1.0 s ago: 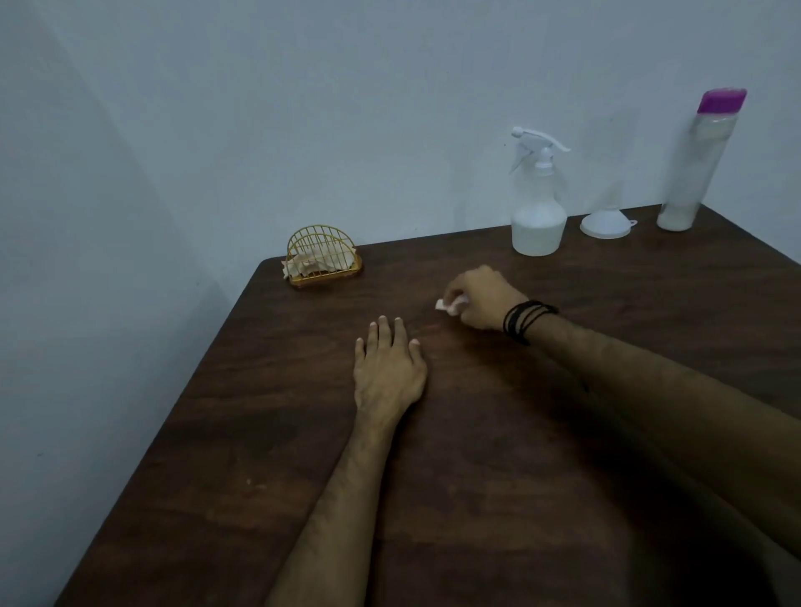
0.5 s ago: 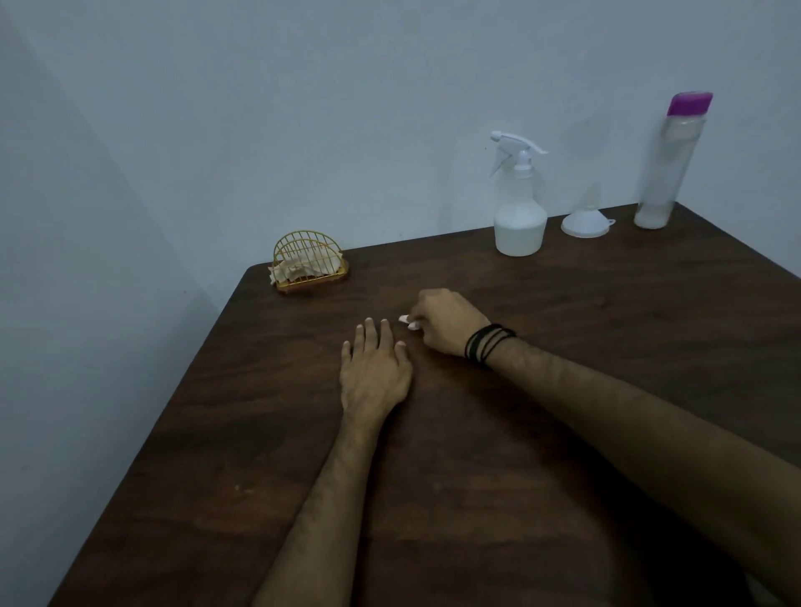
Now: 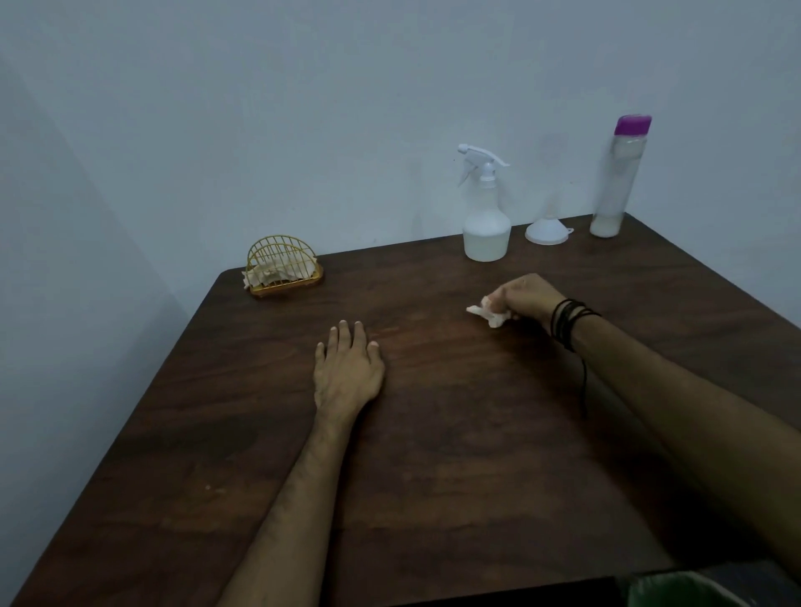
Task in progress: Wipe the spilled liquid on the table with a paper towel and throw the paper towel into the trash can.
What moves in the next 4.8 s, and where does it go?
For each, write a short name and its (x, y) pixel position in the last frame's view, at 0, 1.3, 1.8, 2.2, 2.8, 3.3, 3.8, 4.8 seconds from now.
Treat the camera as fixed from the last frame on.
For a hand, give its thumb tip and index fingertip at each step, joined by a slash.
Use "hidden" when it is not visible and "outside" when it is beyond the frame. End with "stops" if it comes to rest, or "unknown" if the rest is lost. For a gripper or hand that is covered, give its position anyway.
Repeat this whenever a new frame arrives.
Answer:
crumpled white paper towel: (489, 313) (488, 324) (443, 321) (409, 322) (361, 322) (442, 287) (409, 302) (458, 292)
right hand: (488, 308)/(484, 306) (494, 323)/(482, 319) (453, 321)/(438, 318) (375, 339)/(367, 344) (369, 320)/(359, 318) (450, 290)/(441, 288) (417, 303)/(407, 300) (466, 294)/(456, 290)

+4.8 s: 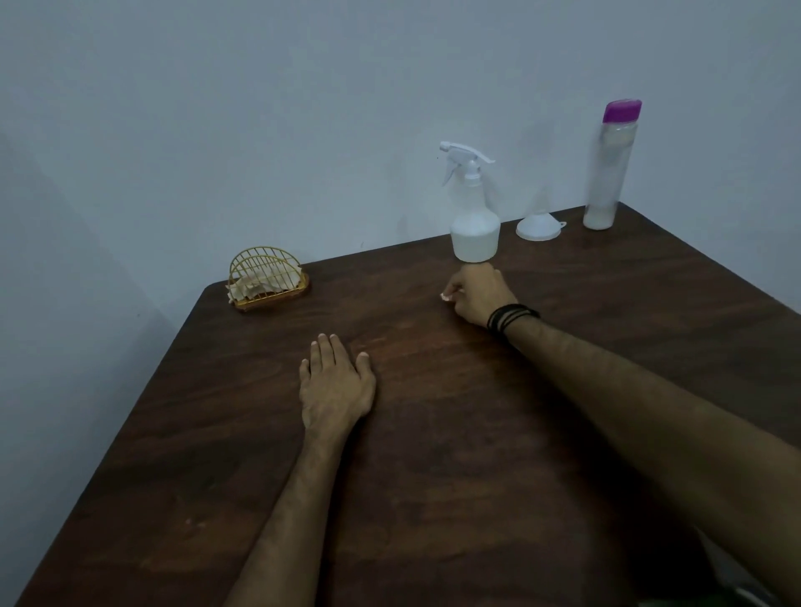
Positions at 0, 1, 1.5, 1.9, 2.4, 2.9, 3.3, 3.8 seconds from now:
crumpled white paper towel: (447, 297) (504, 323) (458, 344) (381, 328) (399, 295) (458, 298) (528, 339) (711, 389)
left hand: (360, 352)/(329, 335) (394, 356)/(343, 335) (408, 333)/(362, 314) (387, 340)/(338, 319) (397, 343)/(341, 314) (400, 341)/(341, 315) (479, 382)/(403, 340) (752, 486)/(642, 403)
right hand: (455, 298)/(445, 294) (507, 327)/(499, 323) (465, 345)/(453, 342) (384, 332)/(378, 328) (404, 295)/(397, 295) (467, 301)/(457, 297) (533, 337)/(523, 331) (717, 386)/(708, 369)

